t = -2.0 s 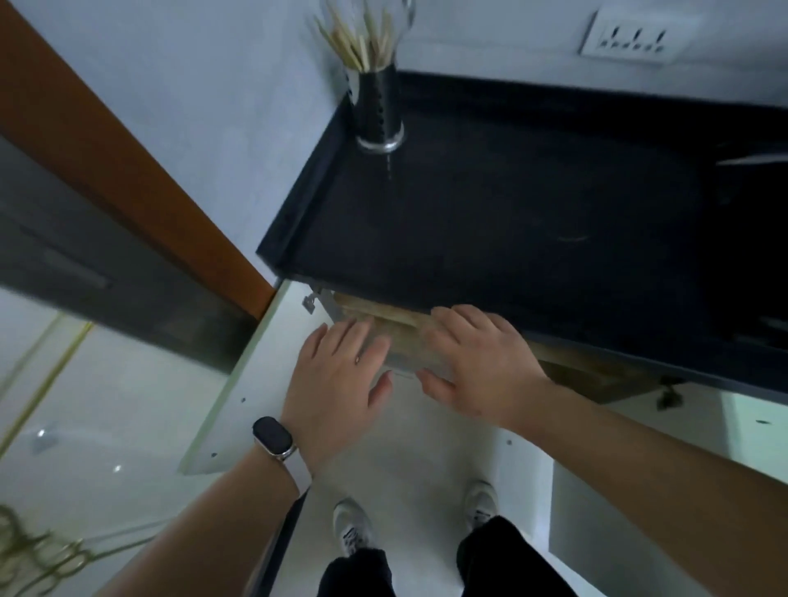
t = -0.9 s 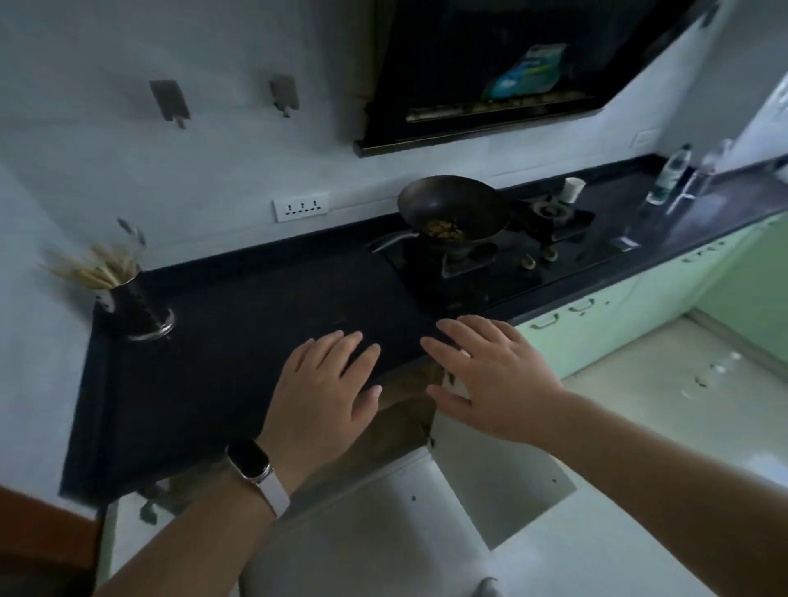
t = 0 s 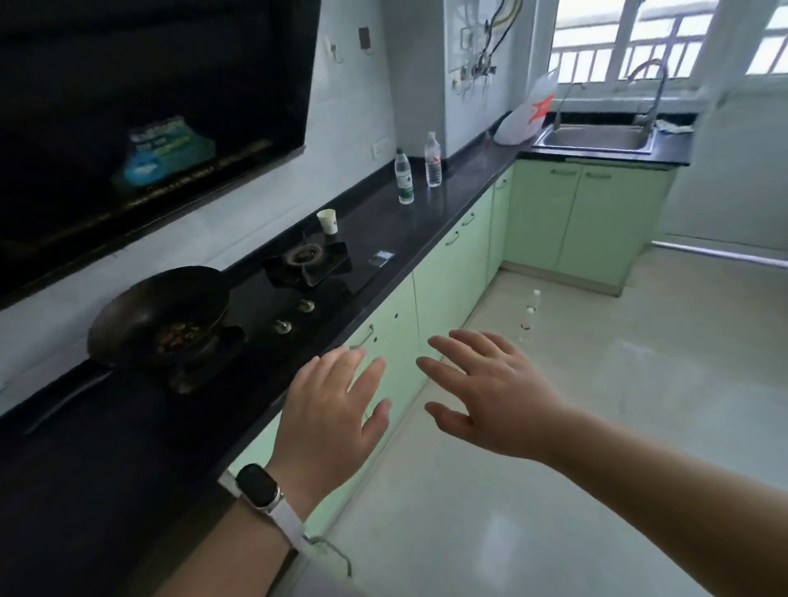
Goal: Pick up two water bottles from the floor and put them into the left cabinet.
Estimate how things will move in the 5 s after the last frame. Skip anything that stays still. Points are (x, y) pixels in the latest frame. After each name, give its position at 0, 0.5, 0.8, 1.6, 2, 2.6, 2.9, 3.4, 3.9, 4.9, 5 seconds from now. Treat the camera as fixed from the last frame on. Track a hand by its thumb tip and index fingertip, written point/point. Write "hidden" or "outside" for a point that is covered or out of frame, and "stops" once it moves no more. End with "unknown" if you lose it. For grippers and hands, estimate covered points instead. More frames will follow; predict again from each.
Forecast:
left hand: (382, 400)/(374, 362) (547, 320)/(543, 286) (607, 292)/(603, 267) (665, 212)/(661, 200) (706, 181)/(695, 171) (674, 161)/(660, 156) (632, 155)/(621, 150) (579, 160)/(569, 157) (555, 177)/(542, 182) (538, 297)/(523, 302) (537, 306)/(521, 307)
right hand: (433, 405)/(429, 364) (610, 333)/(605, 306) (656, 316)/(657, 297) (712, 211)/(716, 203) (745, 179)/(740, 173) (705, 155)/(695, 153) (661, 148)/(654, 146) (601, 150)/(593, 149) (573, 171)/(563, 172) (544, 278)/(539, 272) (543, 284)/(539, 278)

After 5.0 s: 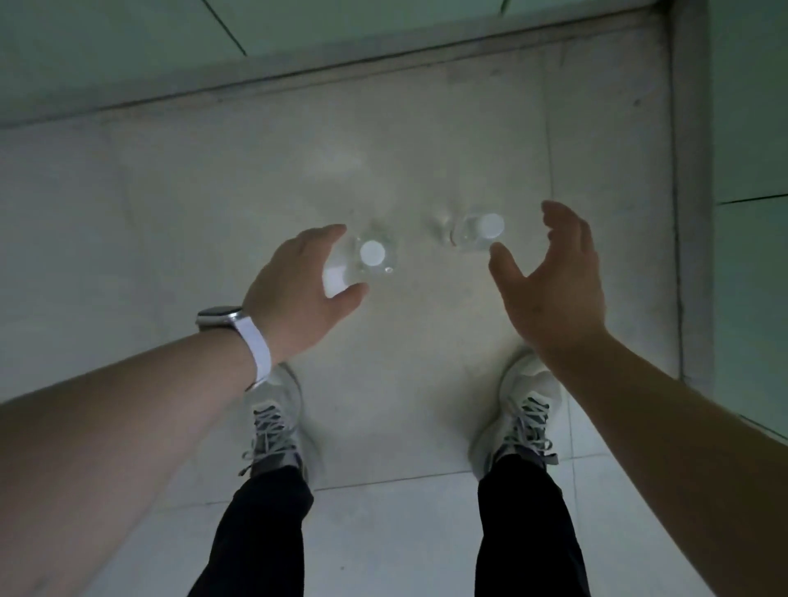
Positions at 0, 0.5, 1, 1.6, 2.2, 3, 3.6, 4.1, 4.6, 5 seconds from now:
clear water bottle with white cap and red label: (373, 254) (376, 254) (371, 248) (352, 195) hidden hidden hidden hidden hidden hidden
clear water bottle with white cap and red label: (475, 230) (473, 231) (474, 233) (649, 185) hidden hidden hidden hidden hidden hidden
left hand: (362, 281)/(339, 221) (391, 274)/(371, 222) (386, 271)/(365, 228) (401, 259)/(343, 132) unknown
right hand: (499, 246)/(547, 203) (452, 243)/(499, 207) (451, 247)/(494, 213) (550, 240)/(703, 90) unknown

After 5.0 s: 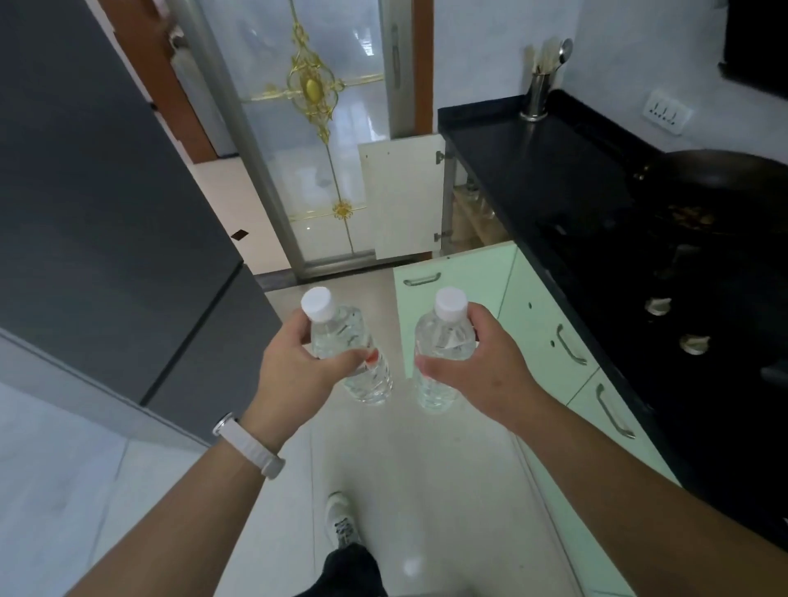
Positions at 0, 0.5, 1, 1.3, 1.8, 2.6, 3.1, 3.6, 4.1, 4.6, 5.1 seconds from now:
clear water bottle with white cap and red label: (347, 347) (252, 245) (265, 202) (289, 161) (337, 121) (389, 116) (407, 127) (425, 174) (439, 218) (460, 194) (477, 187)
clear water bottle with white cap and red label: (442, 351) (316, 243) (313, 209) (326, 169) (372, 130) (402, 121) (421, 134) (437, 184) (453, 224) (471, 212) (497, 210)
left hand: (369, 352)/(340, 313) (267, 253)/(252, 227) (276, 208)/(267, 187) (298, 176)/(289, 159) (344, 130)/(339, 118) (384, 109)/(394, 99) (404, 129)/(413, 120) (425, 177)/(431, 168) (438, 219)/(442, 208) (455, 191)/(459, 177) (470, 183)/(474, 171)
right hand: (413, 359)/(439, 314) (292, 244)/(317, 215) (295, 208)/(314, 189) (313, 173)/(331, 161) (359, 129)/(377, 121) (389, 110)/(410, 105) (411, 126)/(431, 129) (428, 181)/(446, 181) (441, 217)/(458, 213) (457, 203)/(469, 197) (481, 196)/(493, 190)

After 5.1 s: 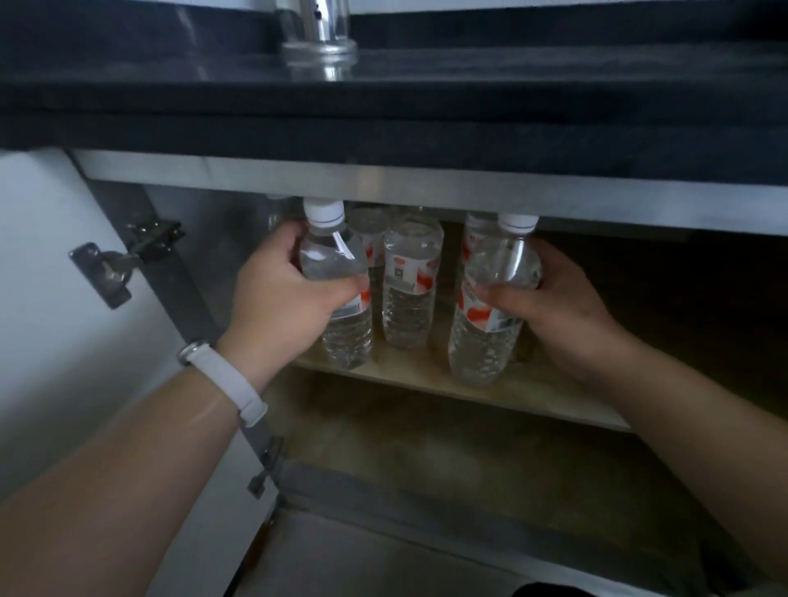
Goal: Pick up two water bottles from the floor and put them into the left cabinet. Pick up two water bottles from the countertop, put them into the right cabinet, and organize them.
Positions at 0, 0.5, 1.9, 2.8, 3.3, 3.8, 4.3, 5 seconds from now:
clear water bottle with white cap and red label: (337, 287) (342, 284) (290, 208) hidden hidden hidden hidden hidden
clear water bottle with white cap and red label: (492, 302) (478, 294) (453, 210) hidden hidden hidden hidden hidden
left hand: (367, 278)/(336, 231) (368, 266)/(342, 227) (72, 541)/(150, 443) unknown
right hand: (473, 289)/(492, 241) (459, 275)/(478, 235) (412, 526)/(456, 433) unknown

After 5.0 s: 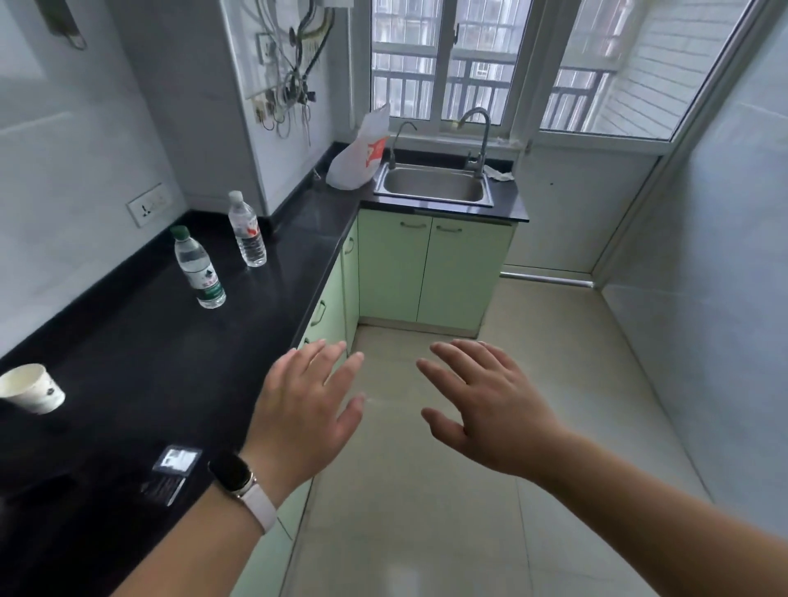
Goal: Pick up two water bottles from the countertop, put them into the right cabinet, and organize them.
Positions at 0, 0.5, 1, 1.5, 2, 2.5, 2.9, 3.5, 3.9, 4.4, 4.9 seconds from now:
water bottle with green cap and green label: (198, 268) (198, 268) (198, 268) (198, 268) (198, 268) (194, 272) (203, 273) (224, 293) (294, 358) (462, 482) outside
clear water bottle with white cap and red-white label: (248, 230) (248, 230) (248, 230) (248, 230) (248, 230) (246, 230) (242, 236) (238, 247) (261, 290) (347, 400) (403, 556)
left hand: (356, 393)/(349, 358) (346, 300)/(338, 279) (343, 253)/(327, 244) (261, 258)/(245, 259) (215, 274)/(189, 275) (214, 259)/(192, 266) (220, 258)/(201, 265) (239, 276)/(223, 282) (303, 332)/(291, 350) (453, 444)/(465, 471) (530, 566)/outside
right hand: (430, 410)/(429, 365) (410, 297)/(406, 272) (400, 234)/(388, 219) (320, 228)/(314, 221) (274, 232)/(275, 224) (254, 230)/(246, 218) (252, 236)/(236, 224) (249, 247)/(233, 234) (280, 289)/(254, 273) (386, 392)/(349, 390) (446, 532)/(408, 558)

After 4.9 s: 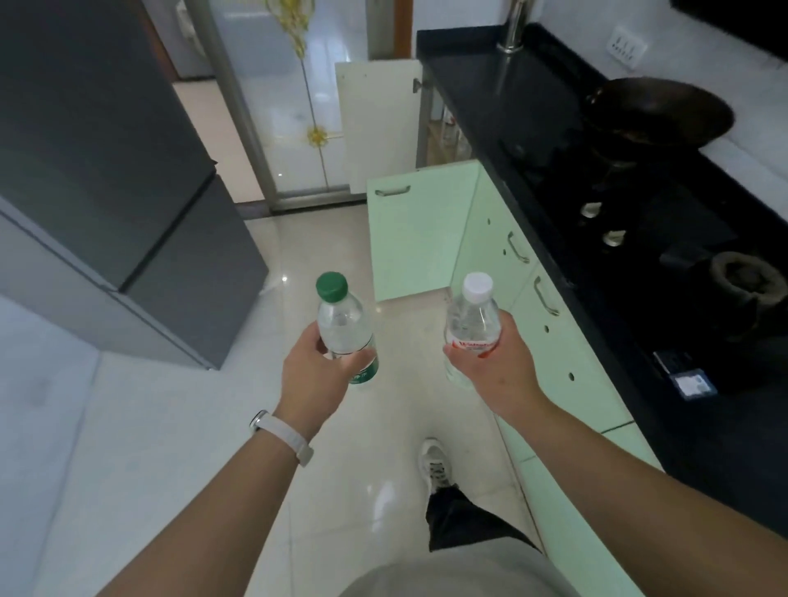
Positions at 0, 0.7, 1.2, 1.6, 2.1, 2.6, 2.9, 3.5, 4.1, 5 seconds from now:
water bottle with green cap and green label: (346, 329) (339, 201) (266, 164) (211, 127) (231, 108) (276, 49) (311, 43) (368, 29) (403, 47) (432, 134)
clear water bottle with white cap and red-white label: (472, 329) (440, 193) (348, 157) (286, 119) (292, 94) (331, 48) (356, 47) (388, 38) (408, 73) (423, 152)
left hand: (371, 352)/(349, 328) (361, 214)/(350, 197) (281, 173)/(270, 160) (222, 133)/(211, 121) (240, 114)/(233, 102) (284, 53)/(277, 42) (313, 47)/(313, 39) (361, 28)/(367, 28) (393, 48)/(402, 45) (419, 132)/(432, 134)
right hand: (446, 349)/(471, 316) (425, 203)/(438, 182) (329, 162)/(345, 146) (260, 124)/(280, 110) (267, 91)/(288, 88) (313, 46)/(331, 37) (339, 44)/(357, 34) (369, 27)/(389, 23) (396, 56)/(413, 60) (418, 137)/(426, 144)

